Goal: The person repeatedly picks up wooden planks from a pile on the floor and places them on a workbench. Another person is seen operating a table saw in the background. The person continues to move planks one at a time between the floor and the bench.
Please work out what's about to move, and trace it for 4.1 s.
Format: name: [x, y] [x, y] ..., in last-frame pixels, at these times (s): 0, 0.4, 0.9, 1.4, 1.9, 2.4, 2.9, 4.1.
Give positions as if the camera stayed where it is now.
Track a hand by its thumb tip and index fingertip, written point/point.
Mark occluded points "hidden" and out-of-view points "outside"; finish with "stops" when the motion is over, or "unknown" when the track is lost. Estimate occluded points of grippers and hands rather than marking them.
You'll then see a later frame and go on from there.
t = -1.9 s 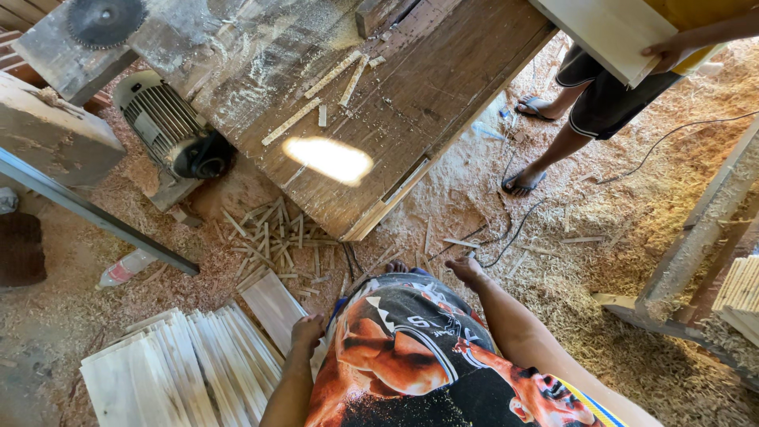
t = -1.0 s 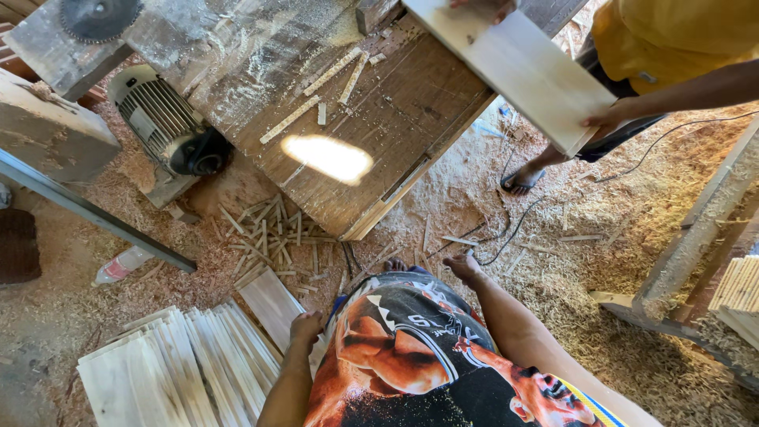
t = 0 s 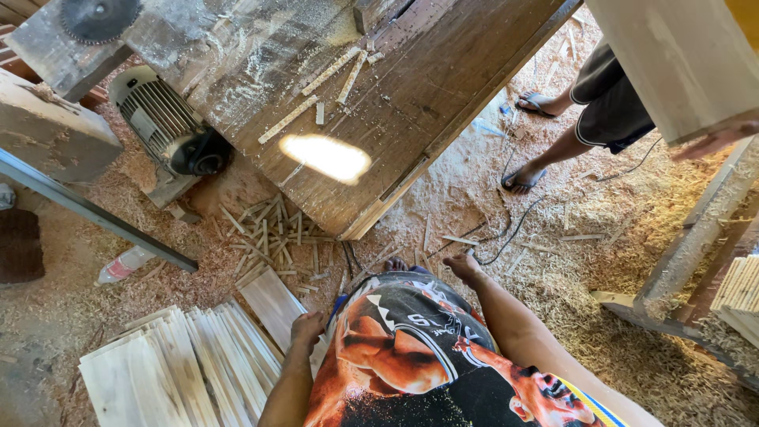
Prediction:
pale wooden plank with dark knot: [676, 53] [676, 53] [676, 53] [676, 53] [676, 53] [676, 53] [330, 134] [281, 234]
left hand: [325, 305]/[325, 310] [325, 304]/[325, 309] [326, 304]/[326, 310] [325, 306]/[324, 311] [326, 303]/[326, 309] [327, 303]/[329, 315] [299, 241]/[286, 243] [302, 250]/[305, 241]
right hand: [437, 256]/[444, 262] [436, 255]/[443, 262] [436, 256]/[443, 260] [435, 256]/[441, 261] [437, 255]/[444, 259] [476, 189]/[461, 193] [441, 123]/[444, 133] [420, 171]/[409, 172]

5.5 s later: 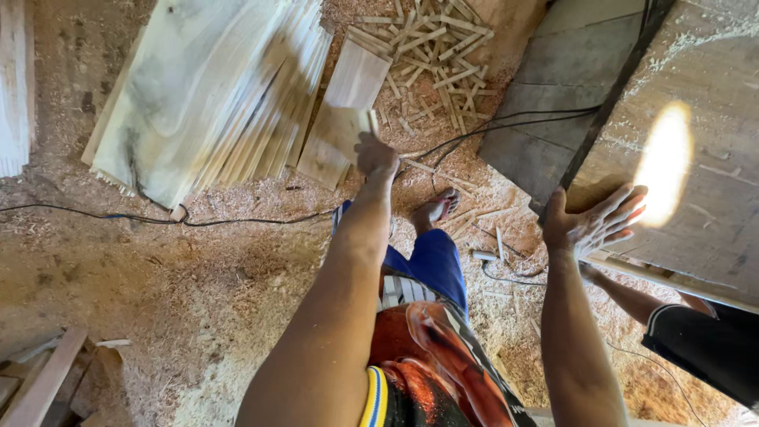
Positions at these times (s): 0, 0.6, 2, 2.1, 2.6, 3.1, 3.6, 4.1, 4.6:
pale wooden plank with dark knot: [336, 145] [375, 132] [342, 111] stops
left hand: [376, 138]/[351, 130] [346, 147]/[335, 142] [334, 221]/[328, 225] [355, 215]/[347, 217] [351, 173]/[356, 166] [376, 210]/[370, 211] [404, 184]/[399, 177] [368, 206]/[360, 198] [415, 201]/[408, 194]
right hand: [558, 191]/[636, 187] [555, 194]/[631, 190] [569, 197]/[637, 190] [562, 198]/[631, 187] [513, 243]/[578, 237] [438, 322]/[434, 328] [492, 300]/[485, 297] [475, 297]/[462, 307] [486, 302]/[477, 300]

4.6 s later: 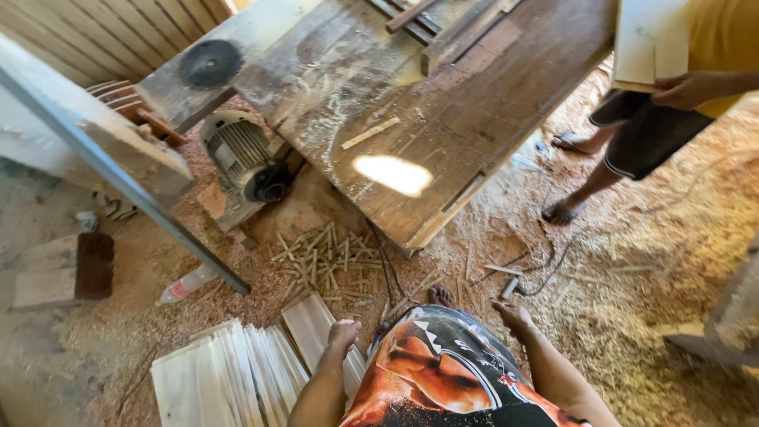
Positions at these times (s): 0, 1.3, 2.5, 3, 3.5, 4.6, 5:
left hand: [364, 316]/[362, 318] [363, 335]/[359, 338] stops
right hand: [485, 298]/[490, 305] [489, 307]/[497, 319] stops

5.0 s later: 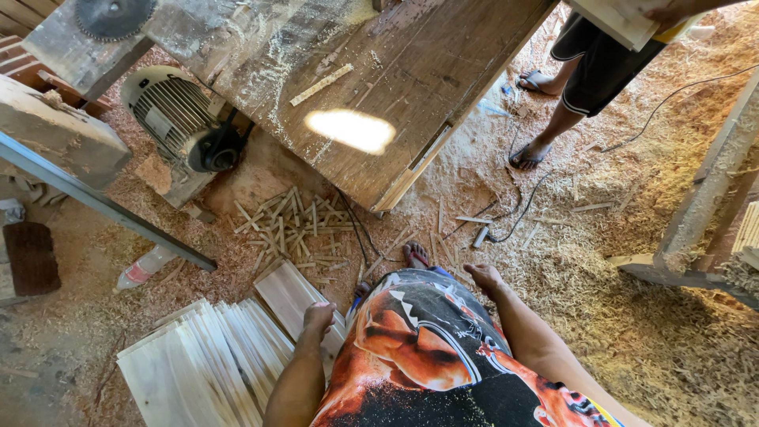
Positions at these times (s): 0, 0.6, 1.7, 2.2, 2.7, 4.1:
pale wooden plank with small knots: [619, 17] [619, 17] [619, 17] [374, 132] [332, 280] [269, 312]
left hand: [338, 299]/[335, 302] [339, 298]/[336, 303] [290, 198]/[276, 221] [333, 216]/[321, 221] [313, 392]/[309, 385] [274, 332]/[280, 344]
right hand: [457, 260]/[464, 269] [455, 255]/[461, 262] [424, 119]/[432, 131] [427, 176]/[426, 185] [361, 265]/[368, 272] [370, 164]/[348, 124]

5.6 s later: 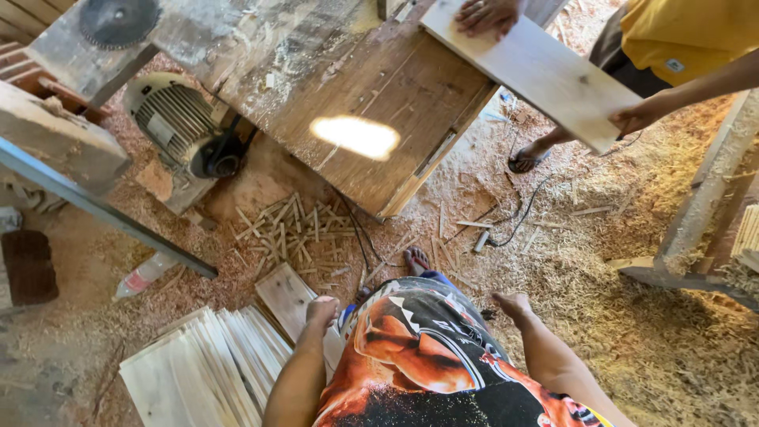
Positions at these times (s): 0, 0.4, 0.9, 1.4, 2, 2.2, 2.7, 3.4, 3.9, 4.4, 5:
thin wood offcut strip: hidden hidden hidden hidden hidden hidden [365, 77] [365, 77] [365, 77] [365, 77] [336, 55]
left hand: [342, 295]/[341, 296] [340, 278]/[337, 278] [350, 302]/[352, 306] [345, 310]/[345, 315] [336, 322]/[338, 324] [336, 323]/[338, 328] [335, 308]/[336, 309] [330, 299]/[328, 299] [348, 273]/[344, 276] [377, 183]/[352, 164] [375, 125]/[358, 90]
right hand: [483, 289]/[497, 302] [464, 264]/[469, 270] [479, 290]/[486, 296] [498, 412]/[484, 403] [482, 405]/[470, 396] [483, 404]/[471, 396] [525, 377]/[527, 388] [440, 219]/[443, 218] [457, 215]/[463, 209] [396, 180]/[421, 128] [391, 193]/[419, 134]

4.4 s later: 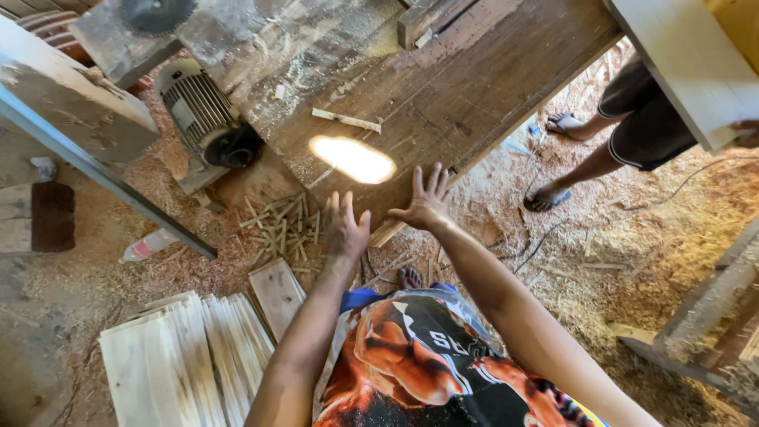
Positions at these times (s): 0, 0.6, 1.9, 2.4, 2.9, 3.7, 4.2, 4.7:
thin wood offcut strip: [346, 120] [325, 98] hidden hidden hidden hidden hidden hidden
left hand: [369, 213]/[347, 189] [379, 153]/[368, 116] [298, 316]/[285, 324] [335, 291]/[330, 302] [311, 322]/[306, 335] [324, 312]/[319, 326] [331, 307]/[327, 321] [333, 313]/[332, 328]
right hand: [389, 214]/[426, 164] [383, 225]/[423, 169] [377, 235]/[409, 198] [378, 243]/[404, 195] [379, 245]/[403, 196] [379, 246]/[404, 198] [387, 249]/[404, 200] [519, 165]/[504, 178]

